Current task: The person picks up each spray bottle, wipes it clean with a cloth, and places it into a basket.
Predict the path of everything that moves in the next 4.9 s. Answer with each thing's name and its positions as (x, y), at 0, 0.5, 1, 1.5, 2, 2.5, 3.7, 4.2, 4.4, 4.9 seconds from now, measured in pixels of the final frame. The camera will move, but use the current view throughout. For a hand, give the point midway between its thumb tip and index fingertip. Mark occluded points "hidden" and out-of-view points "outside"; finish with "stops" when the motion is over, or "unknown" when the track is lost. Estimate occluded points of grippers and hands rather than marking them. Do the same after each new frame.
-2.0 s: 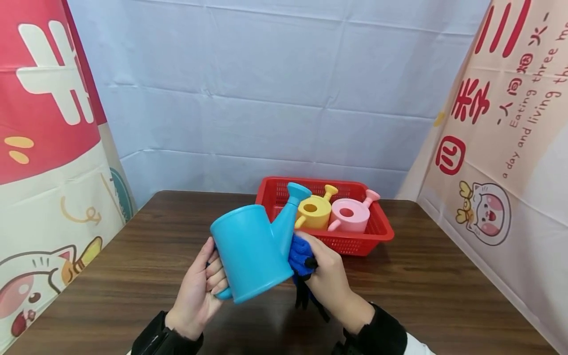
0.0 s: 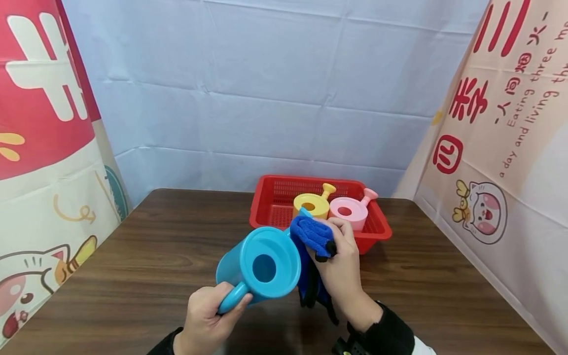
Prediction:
blue watering can: (257, 266) (259, 267) (258, 270) (255, 268) (261, 279) (261, 286) (263, 286) (268, 291) (268, 286) (258, 247)
blue cleaning cloth: (311, 248) (308, 253) (307, 252) (315, 248) (324, 238) (333, 250) (334, 252) (340, 242) (338, 244) (316, 256)
left hand: (246, 306) (250, 308) (249, 311) (243, 308) (245, 317) (245, 323) (250, 327) (254, 332) (255, 328) (225, 252)
right hand: (314, 231) (307, 241) (308, 243) (321, 233) (324, 227) (333, 225) (338, 225) (344, 225) (343, 227) (318, 245)

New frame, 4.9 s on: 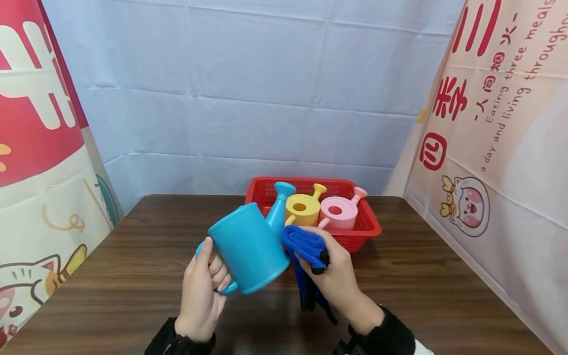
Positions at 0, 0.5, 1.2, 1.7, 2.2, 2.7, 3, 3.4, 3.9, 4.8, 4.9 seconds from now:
blue watering can: (248, 247) (246, 242) (243, 250) (241, 244) (240, 248) (242, 244) (242, 241) (244, 252) (235, 249) (233, 244) (233, 244)
blue cleaning cloth: (305, 253) (278, 270) (274, 258) (260, 277) (269, 260) (269, 278) (271, 271) (283, 252) (264, 296) (264, 287) (264, 288)
left hand: (215, 253) (217, 258) (228, 277) (222, 282) (223, 280) (222, 277) (221, 274) (218, 281) (211, 283) (212, 278) (212, 278)
right hand: (307, 243) (279, 263) (274, 250) (253, 274) (269, 256) (264, 274) (268, 266) (283, 245) (258, 296) (263, 281) (261, 284)

